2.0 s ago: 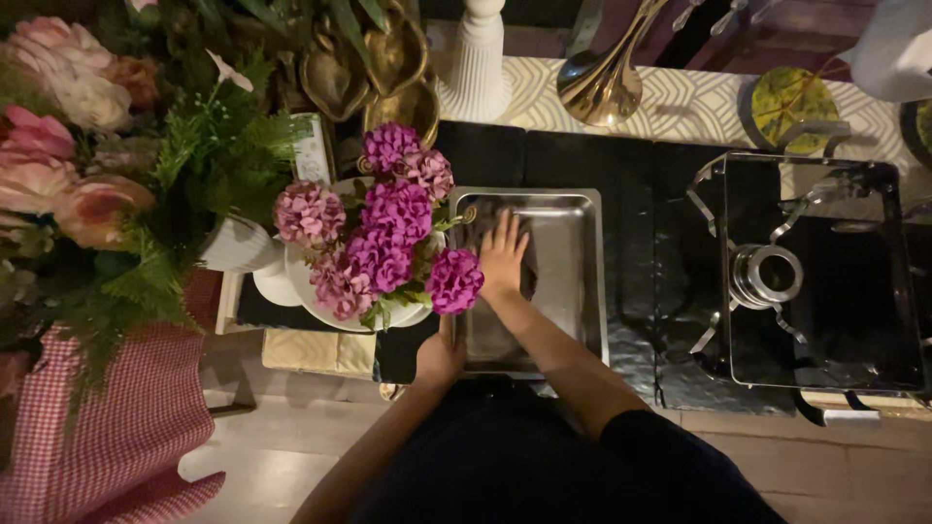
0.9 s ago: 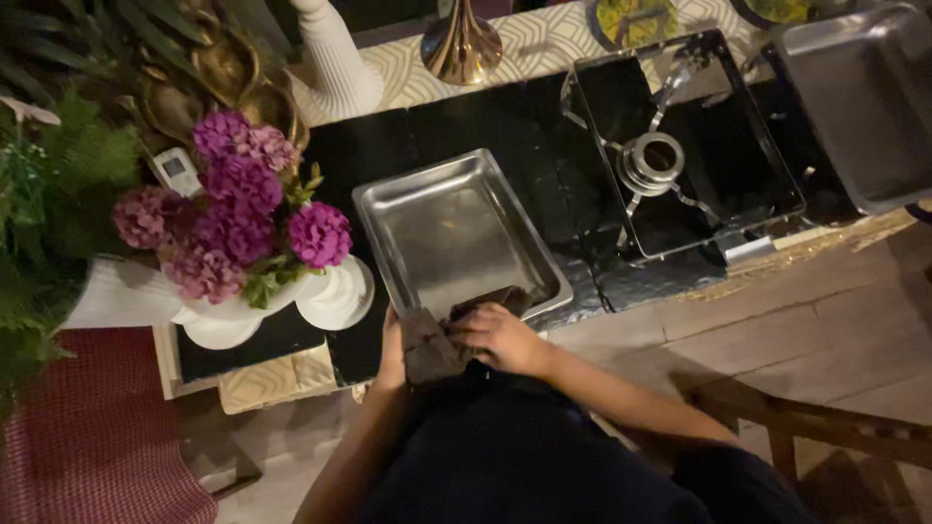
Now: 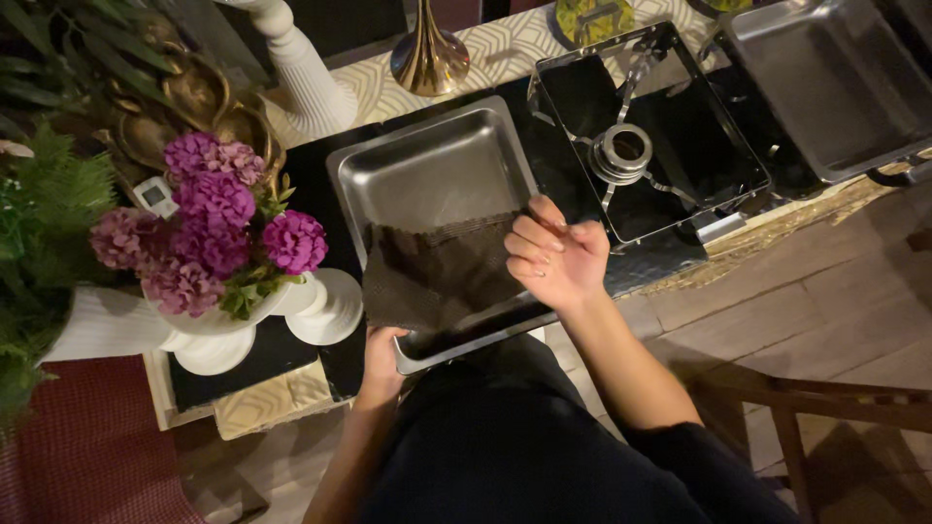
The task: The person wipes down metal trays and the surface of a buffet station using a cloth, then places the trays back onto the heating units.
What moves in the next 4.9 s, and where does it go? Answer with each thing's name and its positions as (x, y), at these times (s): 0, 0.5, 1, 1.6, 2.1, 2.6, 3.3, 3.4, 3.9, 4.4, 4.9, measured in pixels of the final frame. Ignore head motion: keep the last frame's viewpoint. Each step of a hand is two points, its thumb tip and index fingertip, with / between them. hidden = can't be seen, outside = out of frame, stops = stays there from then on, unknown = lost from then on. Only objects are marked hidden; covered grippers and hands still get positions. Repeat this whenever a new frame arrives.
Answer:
dark brown cloth: (437, 272) (441, 256) (447, 254) (425, 269) (479, 272) (561, 155) (589, 357) (596, 407) outside outside outside
large steel tray: (441, 233) (439, 212) (446, 218) (453, 217) (444, 218) (485, 220) (618, 417) (649, 417) (601, 515) (767, 459) (761, 471)
left hand: (400, 330)/(401, 321) (408, 337)/(401, 325) (397, 333)/(401, 308) (398, 307)/(401, 280) (400, 336)/(391, 289) (416, 363)/(410, 297) (344, 384)/(353, 268) (332, 342)/(346, 227) (581, 245)/(654, 300) (592, 495)/(590, 487) (605, 469)/(684, 461)
right hand: (578, 231)/(566, 229) (593, 258)/(587, 229) (423, 307)/(412, 264) (406, 328)/(397, 290) (498, 320)/(509, 308) (498, 201)/(518, 183) (789, 334)/(800, 294) (825, 436)/(849, 383) outside outside outside/(589, 505)

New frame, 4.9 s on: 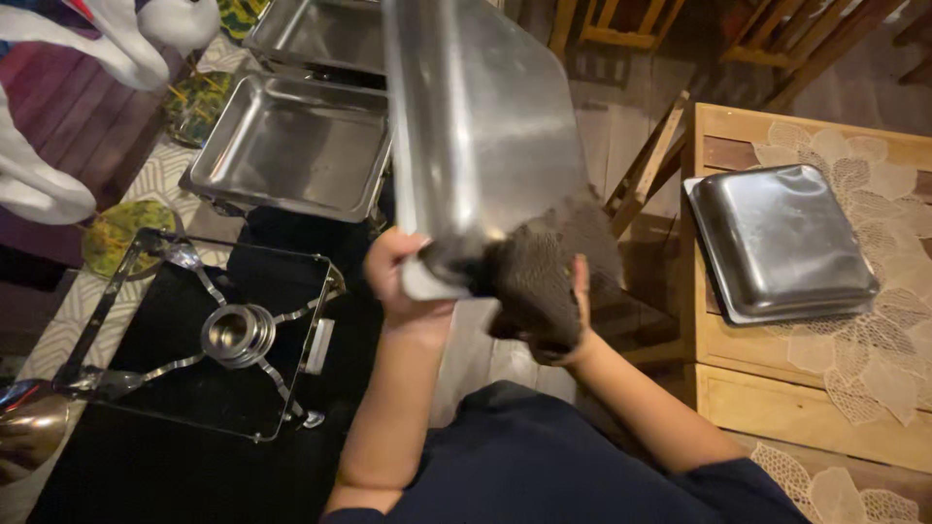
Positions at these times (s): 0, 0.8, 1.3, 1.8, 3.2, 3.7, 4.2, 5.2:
dark brown cloth: (550, 284) (595, 296) (637, 209) (527, 208) (625, 140) (586, 15) (493, 37) (399, 133)
large steel tray: (488, 146) (507, 210) (509, 273) (514, 287) (462, 120) (496, 185) (344, 135) (274, 178)
left hand: (428, 231)/(449, 181) (373, 290)/(400, 295) (407, 320)/(413, 347) (409, 318)/(414, 344) (304, 196)/(331, 197) (316, 147)/(365, 133) (357, 256)/(355, 235) (273, 246)/(213, 250)
right hand: (509, 326)/(500, 284) (607, 249)/(583, 247) (633, 231)/(638, 212) (469, 260)/(494, 216) (611, 148)/(616, 137) outside (492, 64)/(475, 85) (381, 132)/(388, 130)

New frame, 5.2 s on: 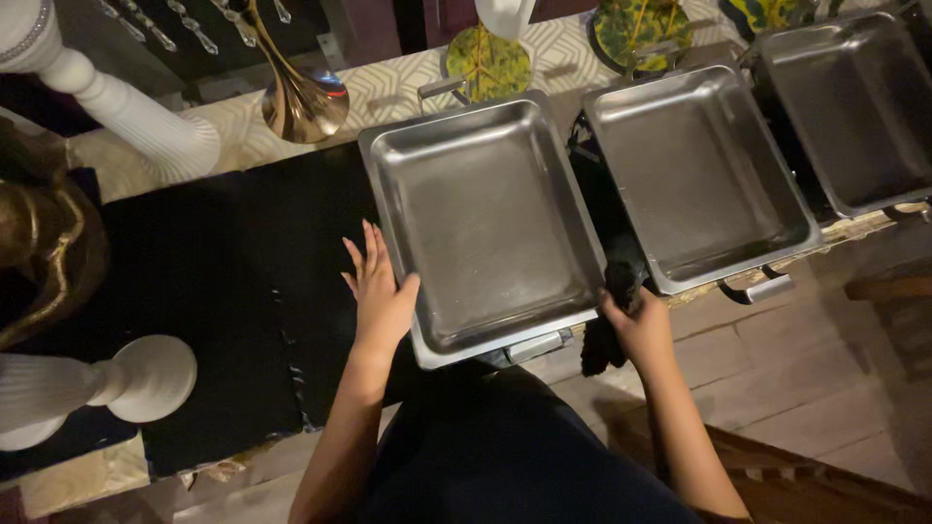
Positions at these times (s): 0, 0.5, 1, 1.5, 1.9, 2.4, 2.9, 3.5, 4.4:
dark brown cloth: (612, 313) (604, 307) (611, 309) (614, 357) (368, 389) (297, 318) (320, 301) (283, 247) (298, 267)
large steel tray: (484, 226) (491, 221) (468, 201) (379, 229) stops
black rectangular tile: (328, 277) (328, 277) (328, 277) (328, 277) (328, 277) (328, 277) (328, 277) (264, 258) (242, 278)
left hand: (412, 278)/(378, 227) (418, 262)/(377, 216) (398, 246)/(360, 199) (368, 239)/(299, 175) (342, 418)/(343, 412) (286, 379)/(282, 363) (321, 348)/(307, 311) (276, 264)/(254, 239) (272, 256)/(247, 227)
right hand: (601, 295)/(609, 296) (597, 286)/(606, 288) (634, 286)/(649, 300) (621, 365)/(634, 335) (399, 396)/(417, 384) (352, 355)/(344, 339) (317, 341)/(307, 306) (276, 249)/(294, 214) (302, 276)/(307, 253)

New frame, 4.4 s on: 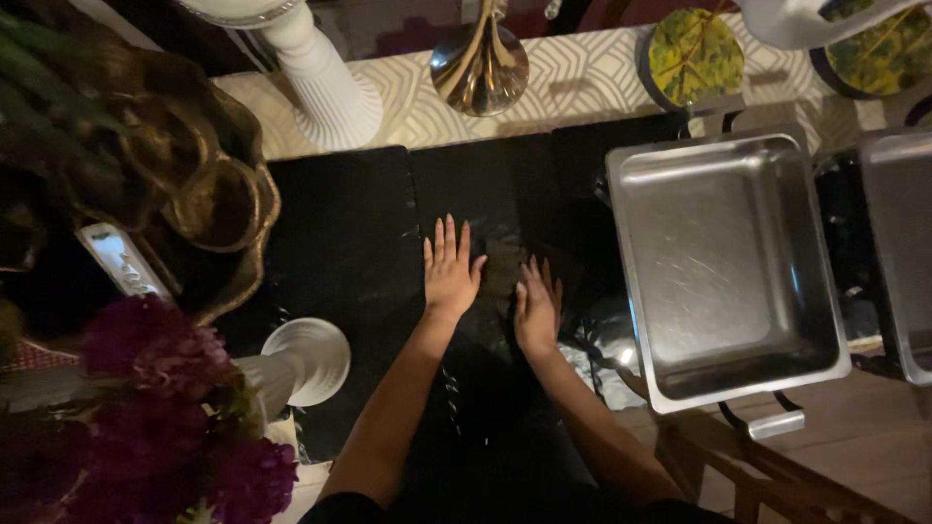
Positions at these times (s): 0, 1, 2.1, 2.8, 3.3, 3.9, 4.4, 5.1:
dark brown cloth: (513, 274) (525, 313) (536, 332) (539, 339) (483, 304) (451, 201) (500, 314) (557, 399)
black rectangular tile: (492, 288) (533, 303) stops
gold candelabra with hanging crystals: (479, 70) (515, 93) (516, 116) (519, 128) stops
left hand: (484, 256)/(464, 222) (508, 110)/(475, 78) (509, 87)/(499, 73) (505, 324)/(485, 294) (485, 427)/(480, 395) (480, 444)/(486, 413) (484, 414)/(492, 377) (516, 419)/(512, 384)
right hand: (517, 284)/(523, 260) (510, 340)/(522, 305) (524, 360)/(532, 325) (531, 364)/(532, 338) (476, 326)/(471, 297) (428, 213)/(440, 182) (494, 340)/(489, 308) (554, 423)/(552, 391)

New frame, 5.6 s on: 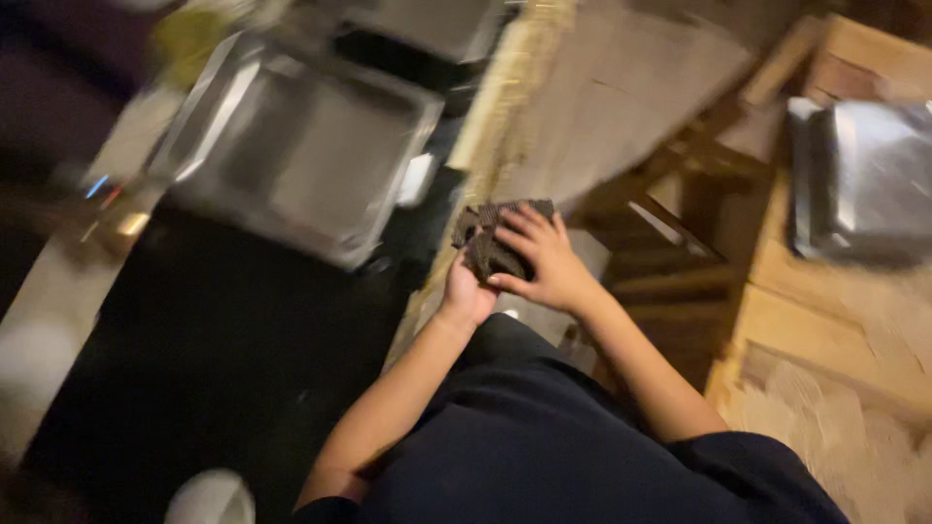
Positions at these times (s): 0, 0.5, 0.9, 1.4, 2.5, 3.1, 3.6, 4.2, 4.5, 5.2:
dark brown cloth: (502, 237) (757, 296) (899, 366) outside (866, 313) (627, 440) (365, 484) (250, 450) (167, 412) (211, 331)
smaller dented steel tray: (869, 182) (869, 182) (869, 182) (887, 172) (836, 203) (741, 367) (541, 479) outside outside (257, 450)
left hand: (472, 234)/(498, 225) (706, 251)/(724, 280) (775, 189)/(778, 211) (828, 95)/(813, 93) (843, 97)/(828, 117) (860, 286)/(821, 292) (711, 499)/(674, 500) outside outside outside
right hand: (498, 284)/(498, 233) (774, 320)/(759, 308) (931, 381)/(903, 364) (901, 175)/outside (870, 315)/(853, 319) (618, 425)/(631, 431) (369, 475)/(389, 476) (223, 464)/(242, 479) (159, 420)/(155, 443) (191, 317)/(204, 319)

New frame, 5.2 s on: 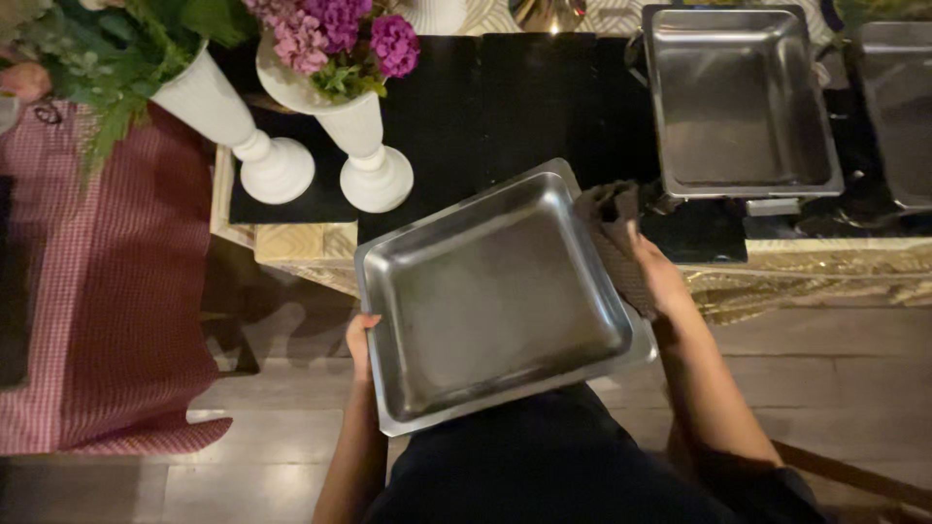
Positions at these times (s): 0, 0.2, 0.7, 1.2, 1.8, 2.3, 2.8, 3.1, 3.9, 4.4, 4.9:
dark brown cloth: (615, 240) (573, 203) (497, 133) (481, 144) (478, 156) (468, 110) (525, 252) (571, 346) outside outside outside
smaller dented steel tray: (502, 298) (484, 271) (469, 236) (466, 244) (463, 243) (488, 222) (488, 222) (488, 222) (488, 222) hidden hidden
left hand: (374, 316)/(391, 309) (376, 306)/(388, 295) (406, 291)/(407, 288) (448, 333)/(442, 310) (448, 309)/(431, 304) (465, 317)/(449, 304) (508, 267)/(505, 245) (562, 344)/(563, 330) outside outside outside
right hand: (635, 227)/(615, 229) (576, 185)/(574, 196) (490, 124)/(500, 137) (467, 136)/(478, 138) (464, 148)/(472, 149) (451, 95)/(473, 88) (506, 236)/(509, 222) (577, 407)/(601, 354) outside outside outside

